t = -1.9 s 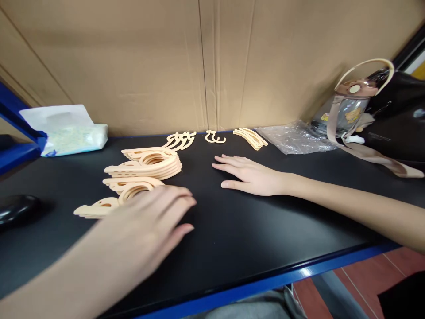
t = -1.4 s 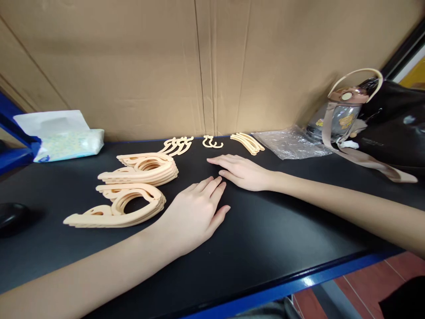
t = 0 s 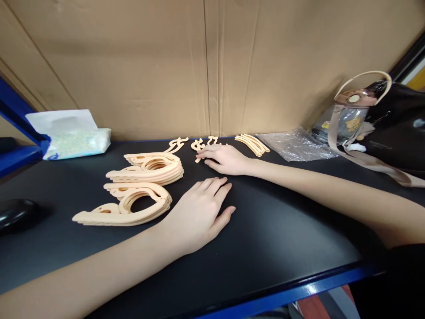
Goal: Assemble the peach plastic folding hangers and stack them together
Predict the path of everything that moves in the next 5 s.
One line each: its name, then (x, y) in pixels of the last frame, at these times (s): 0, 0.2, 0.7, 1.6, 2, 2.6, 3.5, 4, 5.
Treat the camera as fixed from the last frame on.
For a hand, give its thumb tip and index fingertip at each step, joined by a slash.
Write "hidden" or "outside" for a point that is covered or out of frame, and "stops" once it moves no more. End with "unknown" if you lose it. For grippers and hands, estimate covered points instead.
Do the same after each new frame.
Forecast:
small peach hanger end piece: (196, 148) (204, 156) (228, 179) (236, 207) stops
small peach hanger end piece: (202, 146) (210, 155) (238, 190) (243, 196) stops
peach hanger hook: (218, 142) (218, 142) (218, 142) (220, 143) (219, 144) (220, 150) (232, 182) (234, 182) hidden
left hand: (232, 206)/(230, 186) (232, 205)/(230, 187) (230, 204)/(234, 185) (230, 205)/(236, 186) (230, 205)/(236, 186) (230, 205)/(236, 187) (219, 192)/(235, 195) (216, 192)/(237, 191) (241, 212)/(248, 200)
right hand: (206, 161)/(196, 159) (223, 170)/(209, 169) (247, 190)/(238, 200) (224, 150)/(222, 147) (223, 147)/(221, 149) (228, 155)/(226, 158) (241, 191)/(240, 197) (245, 188)/(244, 195) (252, 159)/(246, 154)

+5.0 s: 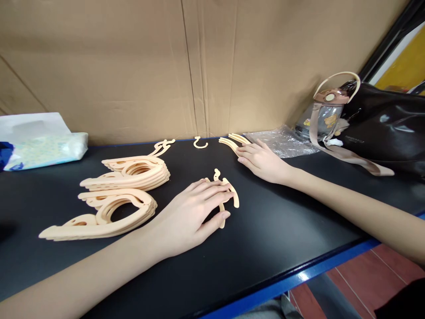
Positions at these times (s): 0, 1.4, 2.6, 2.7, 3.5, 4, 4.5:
small peach hanger end piece: (222, 211) (221, 224) (225, 224) stops
peach hanger hook: hidden hidden (221, 214) (221, 214) (229, 172) (228, 171) (228, 177)
long curved peach hanger arm: hidden (212, 165) (220, 172) stops
left hand: (228, 213)/(236, 200) (231, 220)/(241, 210) (203, 195)/(220, 184) (207, 195)/(219, 189) (221, 193)/(217, 196) (220, 193)/(213, 199) (218, 192)/(215, 193)
right hand: (239, 158)/(234, 154) (237, 175)/(227, 173) (233, 230)/(234, 223) (233, 223)/(235, 223) (239, 169)/(236, 174) (239, 167)/(236, 172) (236, 176)/(228, 170)

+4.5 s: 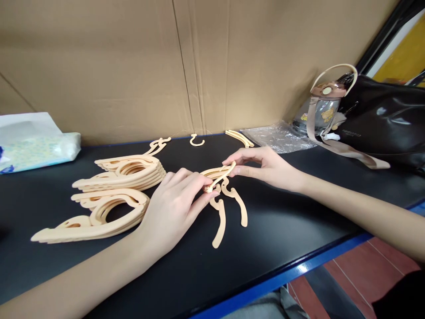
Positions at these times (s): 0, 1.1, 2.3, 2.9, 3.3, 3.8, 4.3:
peach hanger hook: (224, 175) (240, 148) (229, 148) (228, 157) (223, 158) (220, 163) (220, 159)
long curved peach hanger arm: (210, 175) (215, 175) (220, 175) (235, 203) (228, 232) (217, 244) (197, 247)
left hand: (214, 190)/(211, 191) (202, 187)/(202, 182) (198, 184)/(193, 185) (211, 183)/(216, 186) (224, 191)/(216, 197) (223, 196)/(223, 190) (226, 204)/(223, 203)
right hand: (231, 173)/(223, 167) (241, 157)/(241, 159) (237, 157)/(230, 162) (232, 162)/(228, 165) (229, 170)/(227, 168) (229, 174)/(215, 166) (231, 186)/(221, 173)

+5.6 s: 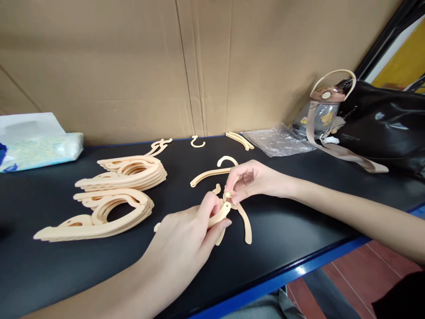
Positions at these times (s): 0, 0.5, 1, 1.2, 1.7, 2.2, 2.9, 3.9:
peach hanger hook: (231, 166) (230, 170) (235, 179) (235, 175) (235, 173) stops
long curved peach hanger arm: (214, 219) (216, 216) (222, 216) (221, 214) (217, 209) (216, 206) (218, 204) (217, 203)
left hand: (221, 216)/(211, 222) (226, 216)/(214, 221) (226, 216)/(220, 218) (223, 213)/(218, 215) (223, 208)/(212, 215) (223, 205)/(212, 212) stops
right hand: (233, 204)/(229, 194) (236, 208)/(230, 195) (236, 213)/(233, 201) (237, 212)/(233, 199) (236, 207)/(233, 197) (234, 204)/(231, 196) (231, 201)/(230, 194) (230, 203)/(230, 197)

